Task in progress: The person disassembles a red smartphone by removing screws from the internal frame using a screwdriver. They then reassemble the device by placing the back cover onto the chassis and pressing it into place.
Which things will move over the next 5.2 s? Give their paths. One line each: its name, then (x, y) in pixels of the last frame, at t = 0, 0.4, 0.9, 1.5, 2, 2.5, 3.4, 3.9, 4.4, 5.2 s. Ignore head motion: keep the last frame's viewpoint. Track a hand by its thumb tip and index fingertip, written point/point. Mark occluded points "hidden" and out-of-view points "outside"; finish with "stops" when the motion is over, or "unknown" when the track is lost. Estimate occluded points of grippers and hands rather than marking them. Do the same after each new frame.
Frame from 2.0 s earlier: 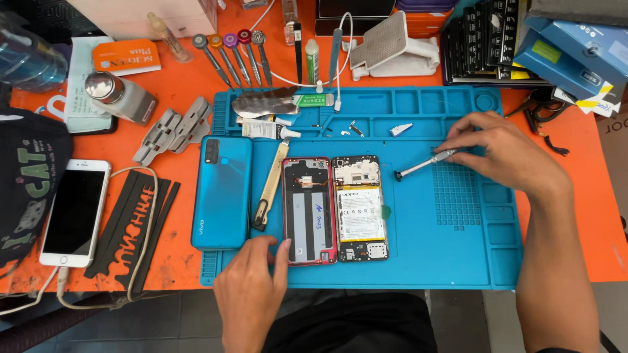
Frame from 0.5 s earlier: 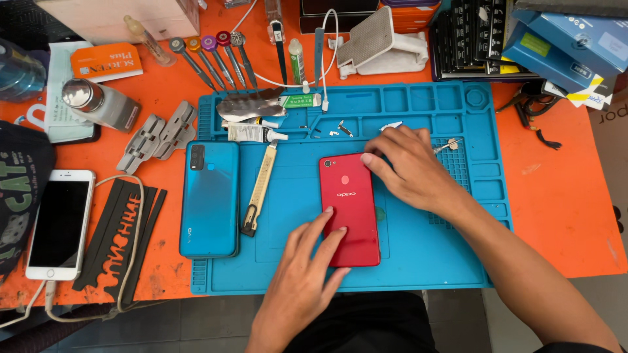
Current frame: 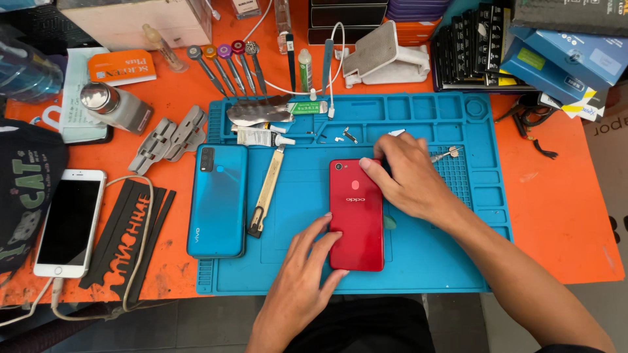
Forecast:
red Oppo smartphone body: (357, 215) (360, 215) (361, 207) (359, 196) (369, 195) (358, 193) (366, 204) (370, 205) (371, 182) (367, 198)
red phone back cover: (356, 215) (360, 215) (361, 207) (354, 197) (341, 196) (355, 193) (365, 205) (369, 205) (371, 182) (367, 199)
left hand: (348, 274)/(345, 235) (351, 271)/(343, 221) (332, 237)/(344, 224) (385, 258)/(319, 183) (361, 247)/(325, 185) (385, 252)/(321, 183) (353, 235)/(334, 194) (330, 228)/(344, 235) (364, 243)/(363, 233) (335, 241)/(338, 199)
right hand: (362, 162)/(377, 165) (377, 175)/(370, 156) (394, 156)/(378, 145) (377, 198)/(369, 132) (368, 201)/(368, 132) (378, 182)/(375, 131) (402, 154)/(383, 167) (411, 153)/(391, 160) (422, 140)/(405, 151) (417, 157)/(392, 157)

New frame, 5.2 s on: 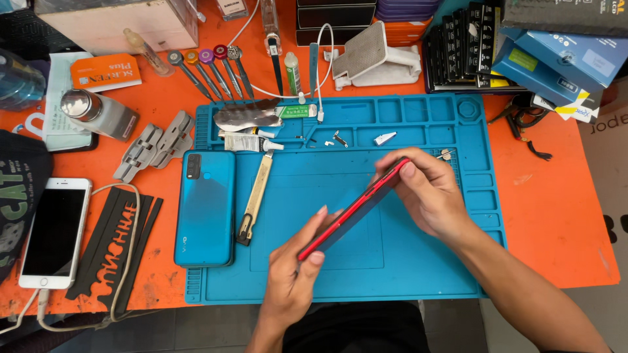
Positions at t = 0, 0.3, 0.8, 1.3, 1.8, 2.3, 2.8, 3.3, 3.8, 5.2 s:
red Oppo smartphone body: (353, 209) (349, 222) (355, 215) (344, 207) (334, 201) (333, 201) (325, 197) (325, 192) (356, 209) (505, 159)
red phone back cover: (353, 209) (349, 224) (355, 218) (344, 207) (334, 201) (333, 201) (325, 197) (325, 192) hidden hidden
left hand: (320, 254)/(324, 209) (324, 249)/(330, 228) (341, 232)/(342, 214) (311, 219)/(325, 204) (304, 216)/(317, 203) (319, 231)/(320, 220) (345, 242)/(333, 213) (356, 249)/(339, 207) (329, 240)/(309, 204) (487, 225)/(490, 168)
right hand: (404, 165)/(380, 165) (398, 189)/(379, 192) (368, 215)/(378, 196) (353, 228)/(338, 220) (348, 243)/(347, 245) (358, 221)/(347, 217) (366, 235)/(341, 207) (347, 235)/(338, 160) (367, 239)/(352, 198) (478, 197)/(540, 159)

